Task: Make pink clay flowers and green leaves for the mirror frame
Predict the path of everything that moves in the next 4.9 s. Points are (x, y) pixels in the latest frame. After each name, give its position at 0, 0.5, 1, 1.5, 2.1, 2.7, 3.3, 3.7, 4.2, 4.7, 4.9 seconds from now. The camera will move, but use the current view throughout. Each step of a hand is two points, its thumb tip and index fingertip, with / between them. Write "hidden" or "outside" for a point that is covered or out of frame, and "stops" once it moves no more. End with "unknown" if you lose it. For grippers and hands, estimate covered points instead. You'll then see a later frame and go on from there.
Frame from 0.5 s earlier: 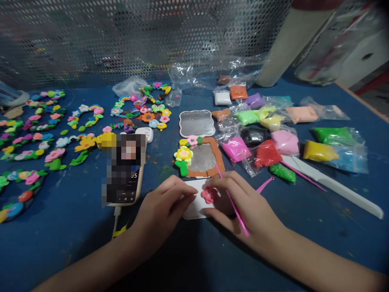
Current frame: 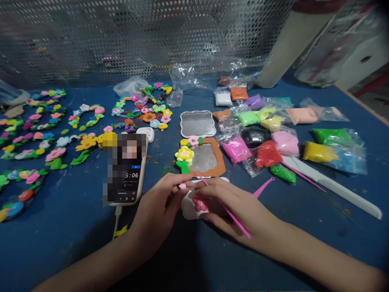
pink clay sculpting stick: (229, 211) (239, 236) (245, 229) (247, 219) (243, 220) (264, 215) (264, 213) (289, 211) (287, 204) (301, 201) (321, 218)
small light pink clay lump: (182, 187) hidden hidden hidden hidden hidden hidden hidden hidden hidden (200, 187)
left hand: (183, 188)/(193, 181) (206, 223)/(204, 227) (204, 213)/(203, 214) (206, 211)/(210, 214) (205, 204)/(205, 210) (190, 236)/(195, 231) (196, 231)/(197, 241) (219, 188)/(220, 204) (214, 192)/(205, 203) (211, 176)/(228, 197) (208, 172)/(227, 187)
right hand: (206, 212)/(192, 197) (208, 223)/(204, 223) (213, 216)/(211, 221) (214, 207)/(212, 212) (212, 208)/(207, 205) (232, 198)/(225, 200) (230, 197)/(224, 197) (247, 200)/(241, 199) (247, 194)/(239, 195) (261, 192)/(248, 194) (264, 203)/(253, 206)

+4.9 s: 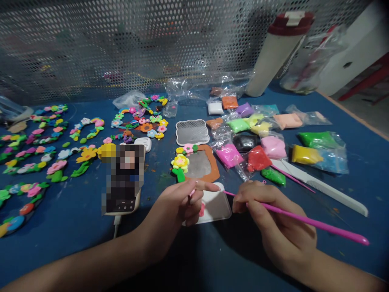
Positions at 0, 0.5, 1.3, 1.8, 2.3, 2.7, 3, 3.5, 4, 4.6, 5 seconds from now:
pink clay sculpting stick: (292, 215) (287, 229) (264, 232) (254, 212) (237, 202) (243, 223) (243, 226) (241, 205) (231, 207) (234, 215) (243, 198)
pink clay flower: (201, 209) (201, 209) (201, 209) (201, 209) (194, 210) (196, 210) (196, 210) (196, 210) (195, 209) (196, 209) (184, 207)
small light pink clay lump: (192, 193) (192, 196) (190, 196) (182, 185) hidden hidden hidden hidden hidden hidden hidden
left hand: (199, 179)/(217, 192) (199, 183)/(220, 190) (199, 187)/(216, 193) (198, 183)/(208, 184) (193, 202)/(197, 199) (195, 204)/(194, 215) (195, 204)/(195, 215) (194, 202)/(190, 211) (197, 202)/(186, 209) (197, 203)/(186, 207) (186, 195)/(190, 193)
right hand: (248, 205)/(237, 208) (244, 205)/(233, 206) (232, 209)/(216, 200) (228, 211)/(220, 223) (217, 203)/(220, 220) (227, 231)/(234, 247) (226, 233)/(232, 249) (222, 208)/(224, 223) (213, 208)/(215, 222) (216, 215)/(214, 226) (225, 197)/(222, 207)

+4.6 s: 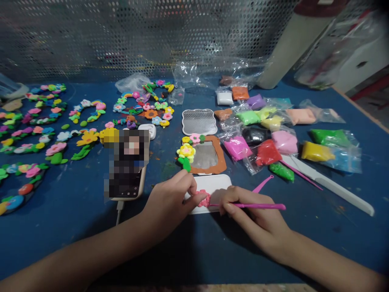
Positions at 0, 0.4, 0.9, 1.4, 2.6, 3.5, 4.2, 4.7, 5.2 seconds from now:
pink clay sculpting stick: (247, 206) (257, 189) (256, 192) (221, 212) (256, 189) (244, 189) (238, 196) (245, 183) (238, 189)
pink clay flower: (203, 199) (193, 195) (191, 193) (190, 192) (207, 190) stops
left hand: (204, 192)/(192, 196) (194, 183)/(198, 182) (179, 175)/(194, 174) (177, 168)/(182, 161) (198, 189)/(203, 185) (200, 194)/(203, 187) stops
right hand: (226, 205)/(224, 215) (237, 187)/(233, 198) (235, 190)/(233, 203) (202, 202)/(192, 198) (238, 180)/(220, 200) (221, 183)/(212, 196) (213, 187)/(212, 201) (221, 175)/(218, 195) (214, 182)/(214, 199)

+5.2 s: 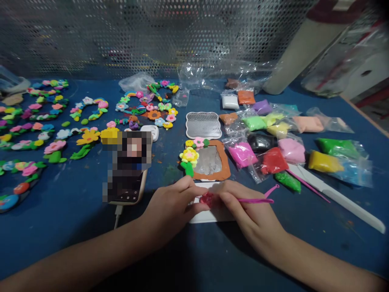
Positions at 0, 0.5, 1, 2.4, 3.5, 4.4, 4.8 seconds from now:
pink clay sculpting stick: (245, 200) (245, 197) (259, 204) (247, 192) stops
left hand: (203, 202)/(208, 195) (205, 204)/(208, 196) (194, 185)/(208, 175) (193, 191)/(194, 193) (187, 190)/(194, 187) (196, 197)/(195, 189) (198, 197)/(197, 193)
right hand: (220, 192)/(219, 209) (220, 190)/(221, 211) (247, 188)/(231, 187) (312, 146)/(297, 142) (301, 131)/(297, 128) (355, 128)/(360, 122) (366, 137)/(373, 131)

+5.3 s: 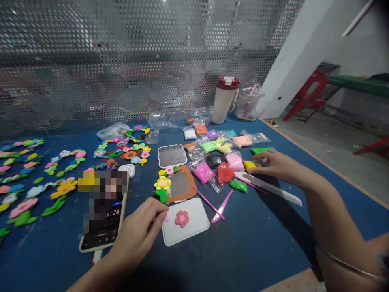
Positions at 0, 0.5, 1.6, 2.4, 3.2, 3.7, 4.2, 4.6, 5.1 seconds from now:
bag of yellow clay: (250, 165) (238, 157) hidden (250, 159) (250, 159) (250, 159) (250, 159) (249, 158) (247, 156)
bag of blue clay: (272, 169) (272, 169) (272, 169) (272, 169) (271, 160) (226, 175) (188, 205) (227, 170) (276, 180)
bag of red clay: (225, 173) (225, 173) (225, 173) (219, 182) stops
right hand: (250, 168)/(256, 163) (240, 164)/(233, 161) unknown

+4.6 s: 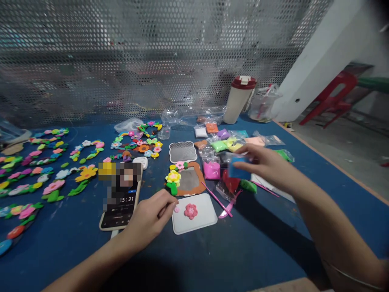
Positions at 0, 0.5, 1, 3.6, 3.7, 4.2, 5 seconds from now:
bag of yellow clay: (261, 158) (260, 157) (175, 218) (193, 222) (195, 226) (198, 220) (196, 225)
bag of blue clay: (239, 167) (289, 182) stops
left hand: (173, 204)/(177, 211) (174, 205)/(176, 212) (183, 219)/(185, 210) (173, 224)/(181, 228) (173, 223)/(180, 229) (181, 216)/(184, 217) (178, 218)/(182, 223)
right hand: (233, 163)/(232, 159) (262, 154)/(262, 153) (201, 232)/(185, 220) (193, 271)/(190, 199) (189, 259)/(186, 203) (192, 234)/(187, 210) (194, 236)/(186, 219)

